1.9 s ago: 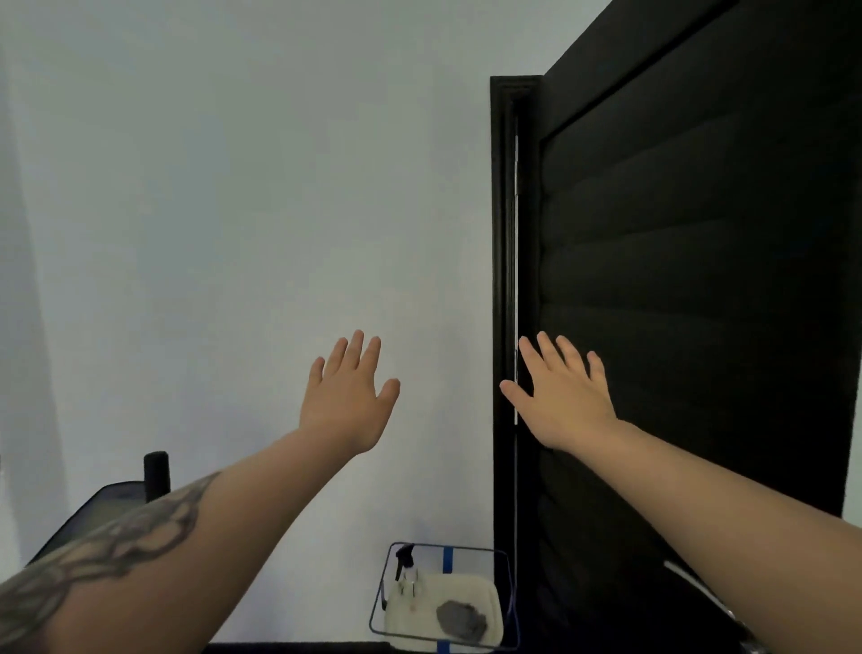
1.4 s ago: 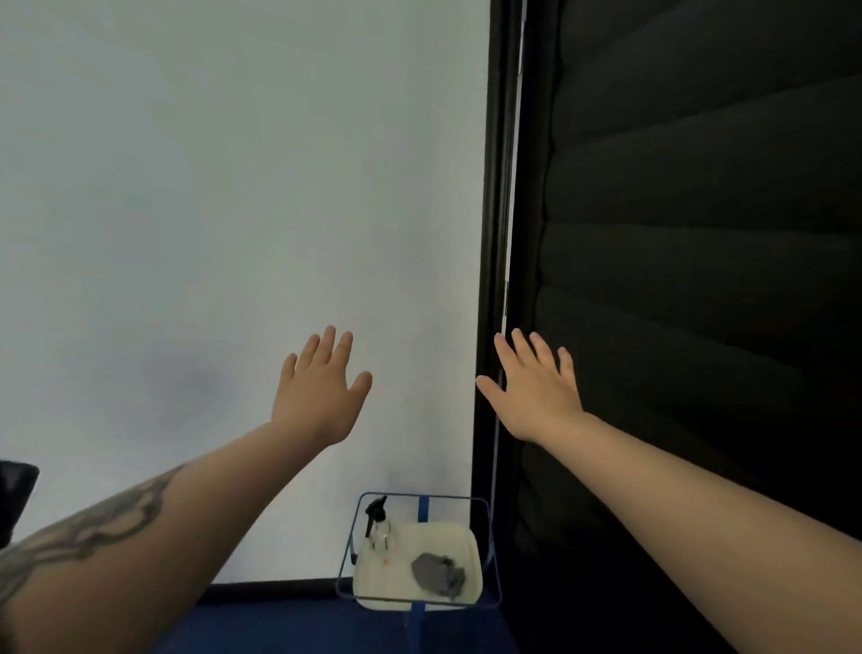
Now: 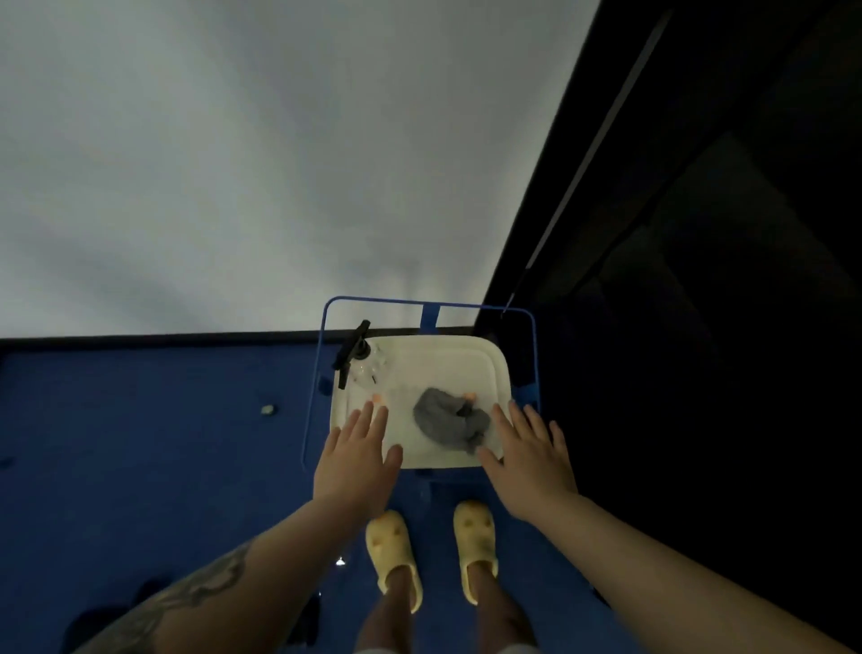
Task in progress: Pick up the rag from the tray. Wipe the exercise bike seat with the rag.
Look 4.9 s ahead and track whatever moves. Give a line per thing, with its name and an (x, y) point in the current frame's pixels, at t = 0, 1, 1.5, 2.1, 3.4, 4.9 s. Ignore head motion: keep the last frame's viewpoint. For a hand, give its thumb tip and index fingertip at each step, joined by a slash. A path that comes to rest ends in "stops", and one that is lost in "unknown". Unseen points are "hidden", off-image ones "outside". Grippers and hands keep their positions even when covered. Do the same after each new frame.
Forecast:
gray rag: (450, 419) (439, 421) (384, 372) outside hidden hidden
left hand: (398, 438)/(382, 395) (384, 446)/(370, 410) (305, 412)/(275, 353) outside unknown
right hand: (481, 438)/(497, 396) (447, 431)/(447, 421) (408, 394)/(400, 375) outside unknown

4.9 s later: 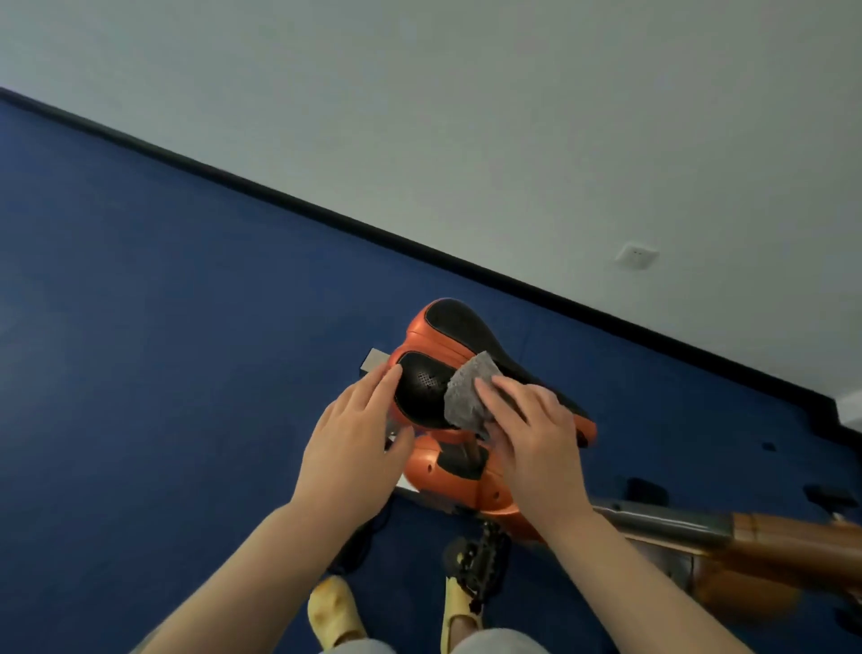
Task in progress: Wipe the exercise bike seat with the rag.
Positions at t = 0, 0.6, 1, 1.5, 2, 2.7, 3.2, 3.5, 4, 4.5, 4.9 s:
gray rag: (473, 394) (479, 399) (478, 395) (458, 388) (458, 382) (432, 381) (449, 372) (509, 391) (538, 401) (563, 422) (562, 414)
left hand: (414, 422)/(401, 354) (418, 414)/(404, 359) (414, 416)/(400, 360) (408, 418)/(396, 360) (403, 418)/(394, 360) (386, 420)/(386, 366) (411, 420)/(407, 358) (443, 427)/(447, 367) (501, 445)/(502, 383) (524, 426)/(504, 367) (522, 423)/(498, 365)
right hand: (494, 420)/(486, 379) (500, 427)/(479, 388) (485, 423)/(477, 384) (461, 398)/(450, 371) (452, 413)/(445, 375) (433, 407)/(416, 371) (434, 394)/(438, 359) (496, 421)/(498, 385) (519, 434)/(526, 396) (567, 414)/(564, 380) (560, 404)/(544, 371)

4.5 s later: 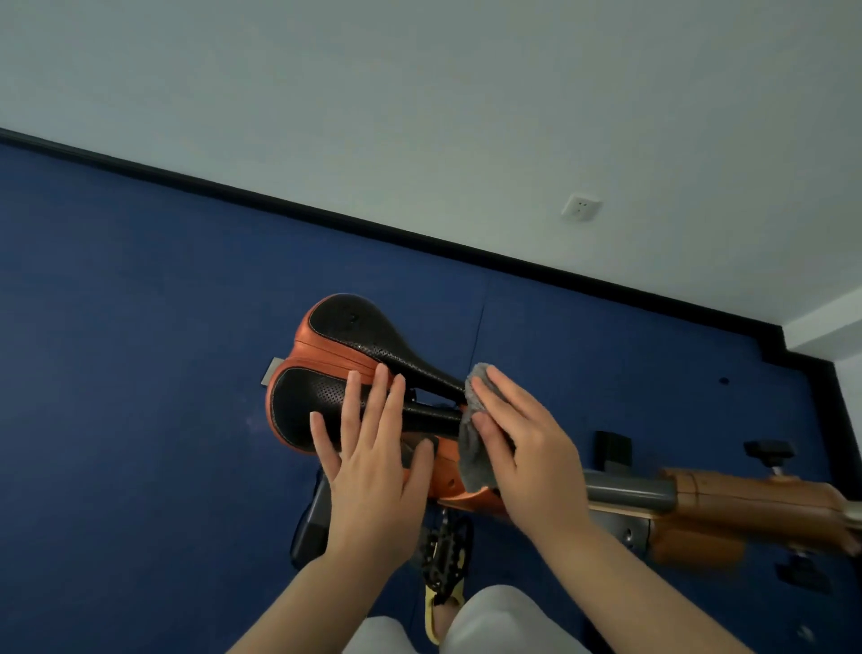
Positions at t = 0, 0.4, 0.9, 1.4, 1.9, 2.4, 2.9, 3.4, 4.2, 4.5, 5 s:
gray rag: (475, 423) (472, 416) (429, 401) (397, 375) (384, 357) (348, 332) (363, 338) (344, 316) (325, 309) (329, 302) (339, 306)
left hand: (426, 439)/(402, 370) (427, 432)/(396, 369) (365, 391)/(342, 335) (350, 362)/(322, 311) (331, 362)/(317, 315) (318, 370)/(302, 327) (320, 368)/(302, 321) (317, 368)/(298, 328) (318, 369)/(294, 326) (320, 370)/(295, 325) (320, 366)/(312, 318)
right hand: (478, 415)/(476, 374) (465, 407)/(451, 366) (419, 374)/(414, 345) (387, 362)/(383, 325) (382, 351)/(364, 320) (333, 358)/(331, 312) (355, 337)/(331, 307) (334, 319)/(314, 289) (325, 338)/(303, 303) (324, 331)/(307, 293) (333, 306)/(313, 277)

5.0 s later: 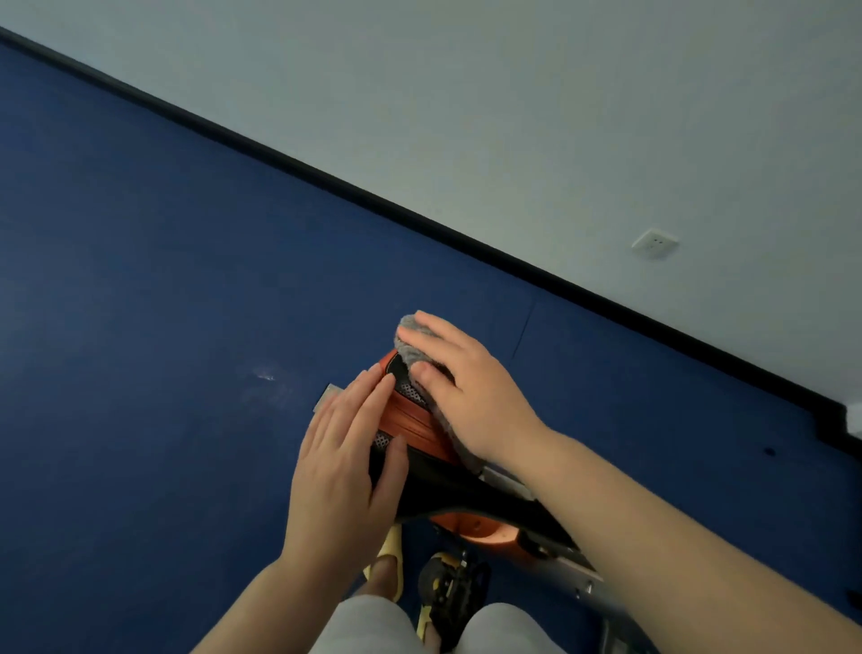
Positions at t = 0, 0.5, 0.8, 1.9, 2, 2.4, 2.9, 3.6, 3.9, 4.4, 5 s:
gray rag: (422, 360) (436, 369) (416, 350) (479, 421) (495, 446) (516, 467) (576, 516) (553, 529) (552, 537) (566, 522) (458, 509)
left hand: (398, 436)/(393, 374) (400, 408)/(405, 351) (395, 409)/(405, 349) (438, 434)/(465, 383) (436, 433)/(465, 385) (438, 439)/(474, 408) (454, 455)/(492, 425) (456, 449)/(492, 422) (452, 448)/(486, 422) (445, 439)/(485, 423) (455, 429)/(493, 432)
right hand: (416, 361)/(397, 321) (429, 375)/(413, 331) (410, 377)/(396, 329) (478, 397)/(471, 356) (493, 414)/(480, 373) (509, 426)/(484, 405) (564, 475)/(536, 450) (594, 491)/(573, 467) (605, 522)/(598, 489) (598, 520)/(636, 513) (462, 492)/(520, 520)

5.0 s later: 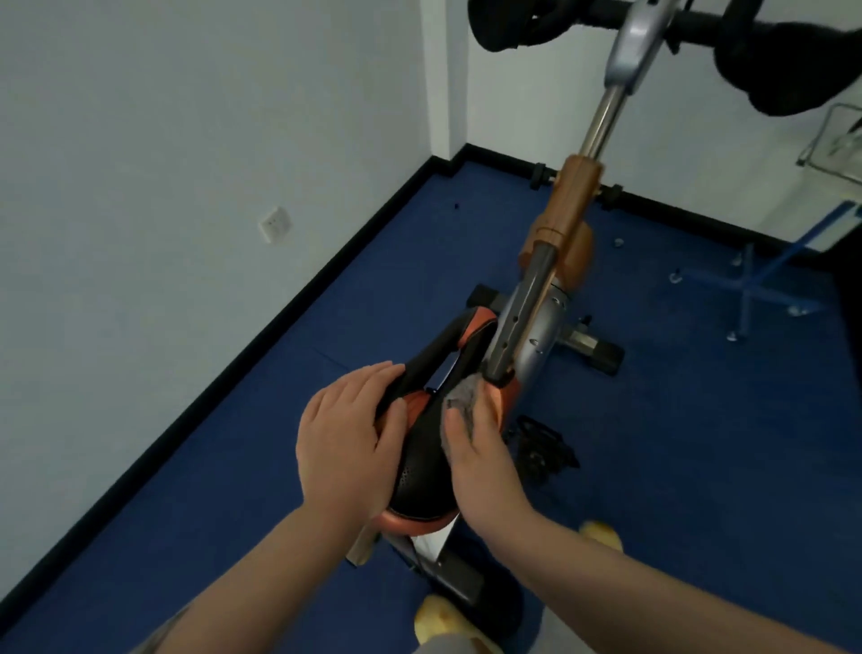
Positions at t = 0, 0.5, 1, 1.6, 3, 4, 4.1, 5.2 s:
gray rag: (461, 407) (461, 406) (457, 425) (459, 435) (452, 491) (392, 508) (358, 496) (345, 484)
left hand: (397, 400)/(404, 368) (390, 399)/(403, 369) (389, 400)/(406, 367) (396, 397)/(405, 363) (400, 394)/(420, 357) (401, 404)/(444, 367) (403, 408)/(449, 398) (402, 407)/(447, 419)
right hand: (447, 399)/(473, 361) (448, 402)/(476, 368) (440, 428)/(472, 388) (443, 432)/(471, 396) (448, 493)/(483, 459) (426, 504)/(487, 519) (372, 508)/(449, 534) (350, 478)/(410, 538)

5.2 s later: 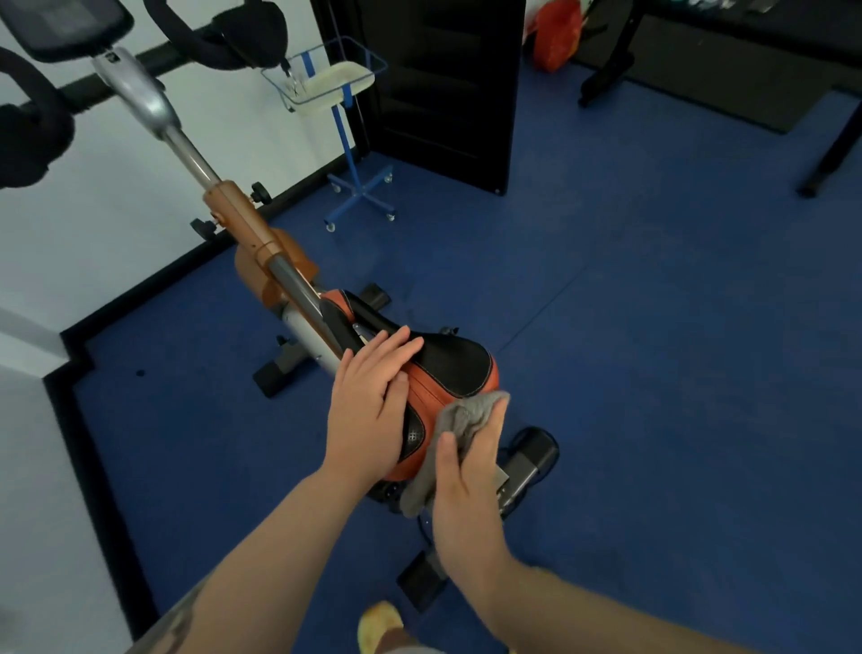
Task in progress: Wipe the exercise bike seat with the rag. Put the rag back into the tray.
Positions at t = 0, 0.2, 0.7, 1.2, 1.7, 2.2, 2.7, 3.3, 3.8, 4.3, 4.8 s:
gray rag: (450, 438) (467, 415) (386, 461) (415, 439) (464, 411) (443, 428) (473, 383) (469, 386) (525, 395) (800, 253) (805, 137)
left hand: (398, 366)/(420, 334) (399, 367)/(422, 335) (405, 363)/(429, 338) (405, 362)/(431, 336) (404, 362)/(429, 335) (399, 361)/(425, 335) (392, 397)/(376, 357) (390, 396)/(374, 356) (420, 418)/(397, 374) (685, 304)/(641, 267) (670, 188)/(624, 173)
right hand: (447, 426)/(504, 386) (457, 406)/(510, 379) (392, 466)/(459, 439) (430, 436)/(487, 426) (483, 394)/(525, 380) (447, 408)/(507, 389) (490, 347)/(484, 330) (462, 361)/(465, 324) (521, 410)/(495, 351) (794, 268)/(749, 215) (802, 148)/(760, 113)

